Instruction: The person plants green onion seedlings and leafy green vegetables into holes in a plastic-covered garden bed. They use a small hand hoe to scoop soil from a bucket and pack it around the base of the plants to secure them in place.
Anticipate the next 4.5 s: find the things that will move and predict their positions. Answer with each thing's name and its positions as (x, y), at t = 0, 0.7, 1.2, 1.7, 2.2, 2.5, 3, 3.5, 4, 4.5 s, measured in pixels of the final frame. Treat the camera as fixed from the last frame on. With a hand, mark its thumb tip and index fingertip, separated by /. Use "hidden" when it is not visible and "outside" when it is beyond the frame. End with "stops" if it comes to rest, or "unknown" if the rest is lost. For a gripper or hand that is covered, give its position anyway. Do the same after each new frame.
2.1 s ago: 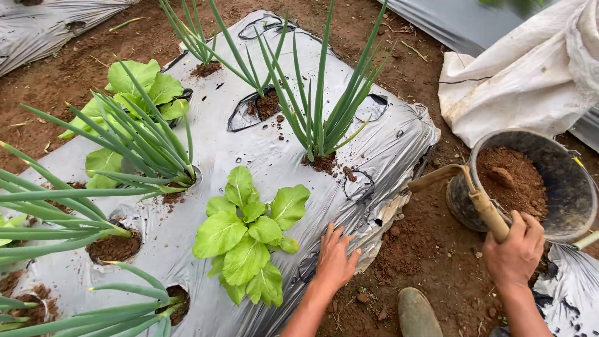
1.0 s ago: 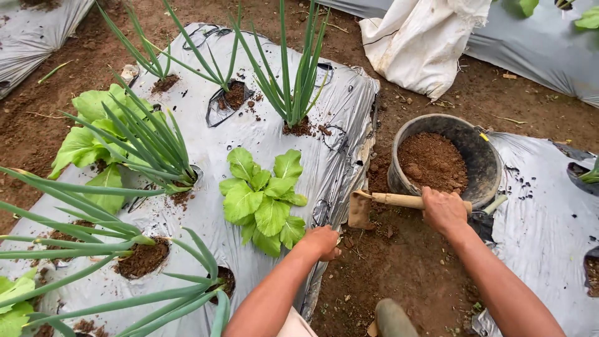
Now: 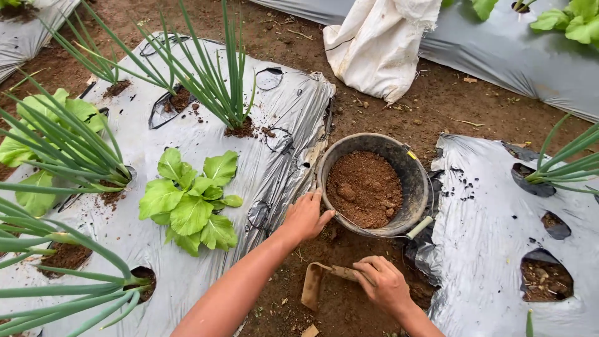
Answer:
black bucket of soil: (373, 185) (373, 185) (373, 185) (373, 185) (373, 185) (373, 185) (373, 185) (379, 201) (350, 247) (354, 244)
left hand: (331, 212)/(318, 191) (332, 185)/(322, 164) (332, 188)/(321, 166) (331, 189)/(320, 166) (329, 192)/(320, 167) (329, 191)/(320, 166) (332, 191)/(319, 166) (334, 220)/(321, 205) (304, 253)/(283, 235) (357, 251)/(346, 206)
right hand: (356, 273)/(357, 262) (338, 207)/(338, 193) (346, 183)/(349, 187) (370, 166)/(363, 178) (351, 173)/(348, 193) (341, 219)/(342, 208) (341, 195)/(343, 202) (355, 211)/(356, 212) (349, 243)/(351, 250) (371, 220)/(368, 226)

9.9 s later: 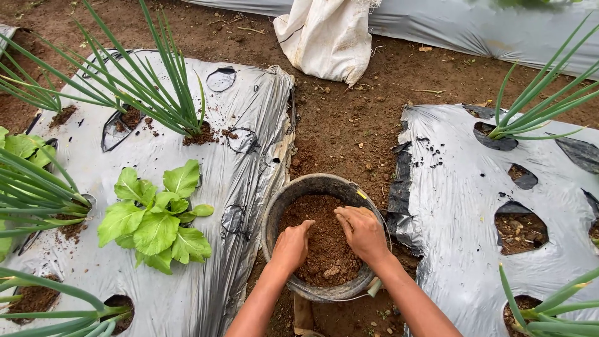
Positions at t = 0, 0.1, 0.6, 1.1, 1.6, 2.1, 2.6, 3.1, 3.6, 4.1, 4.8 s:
black bucket of soil: (324, 237) (324, 237) (336, 216) (354, 166) stops
left hand: (303, 238)/(314, 227) (296, 230)/(306, 219) (275, 213)/(271, 198) (258, 234)/(262, 244) (264, 248)/(267, 260) (203, 254)/(198, 240) (157, 245)/(162, 218) (135, 239)/(153, 225) (141, 251)/(147, 239) (169, 247)/(165, 240) (193, 267)/(180, 257)
right hand: (341, 215)/(337, 212) (358, 215)/(364, 199) (371, 181)/(374, 178) (398, 197)/(392, 196) (335, 227)/(335, 222) (332, 196)/(346, 192) (337, 178)/(350, 187) (194, 234)/(201, 242) (161, 226)/(171, 226) (236, 192)/(237, 189) (326, 194)/(340, 192)

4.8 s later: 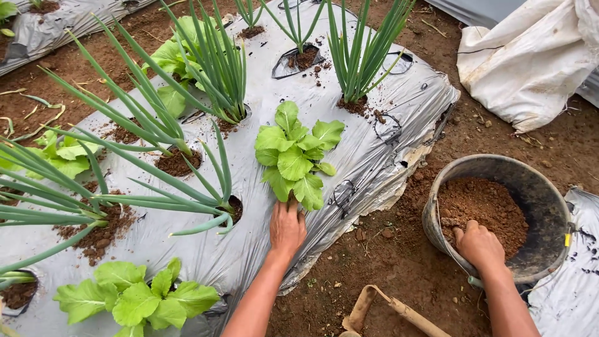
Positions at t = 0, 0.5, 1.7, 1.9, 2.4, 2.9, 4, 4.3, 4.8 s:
black bucket of soil: (496, 221) (496, 221) (496, 221) (496, 221) (496, 221) (496, 221) (491, 214) (471, 235) (452, 268)
left hand: (300, 214)/(295, 199) (257, 231)/(254, 218) (238, 238)/(234, 229) (239, 238)/(236, 229) (234, 235)/(225, 219) (236, 232)/(234, 223) (423, 245)/(423, 240) (418, 246)/(405, 235) (400, 254)/(393, 243)
right hand: (455, 227)/(468, 234) (486, 206)/(482, 231) (228, 216)/(233, 212) (230, 214)/(236, 211) (233, 205)/(232, 206) (226, 210)/(226, 208) (449, 261)/(459, 251) (433, 279)/(436, 275) (430, 270)/(442, 255)

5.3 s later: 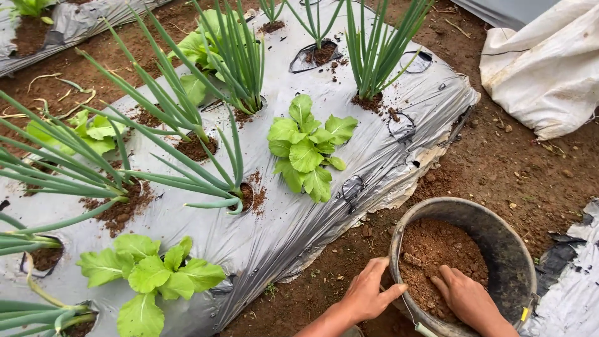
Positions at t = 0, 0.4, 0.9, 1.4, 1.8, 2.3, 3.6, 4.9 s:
left hand: (405, 283)/(391, 256) (349, 290)/(351, 274) (205, 327)/(204, 313) (151, 302)/(161, 288) (150, 301)/(153, 286) (144, 306)/(150, 291) (73, 329)/(73, 330) outside
right hand: (432, 280)/(444, 282) (437, 273)/(445, 279) (436, 252)/(443, 263) (220, 320)/(229, 325) (177, 300)/(191, 302) (145, 268)/(153, 270) (77, 316)/(80, 318) (69, 309)/(75, 314)

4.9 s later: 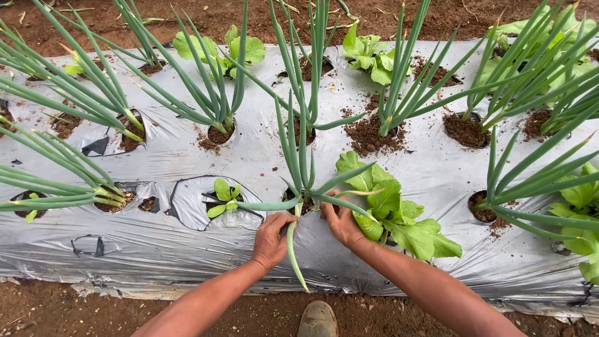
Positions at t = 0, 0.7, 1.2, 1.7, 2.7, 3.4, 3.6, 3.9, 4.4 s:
wilted green onion leaf: (294, 251) (351, 232) (328, 268) (366, 300) outside stops
left hand: (296, 225)/(298, 222) (290, 208)/(287, 194) (305, 240)/(302, 239) (352, 328)/(356, 327) outside/(458, 332) (472, 315)/(464, 320) (494, 321)/(496, 319) (474, 333)/(478, 328) (465, 334)/(468, 329)
right hand: (324, 197)/(322, 203) (302, 216)/(316, 224) (305, 219)/(312, 221) (350, 288)/(351, 274) outside outside outside outside outside

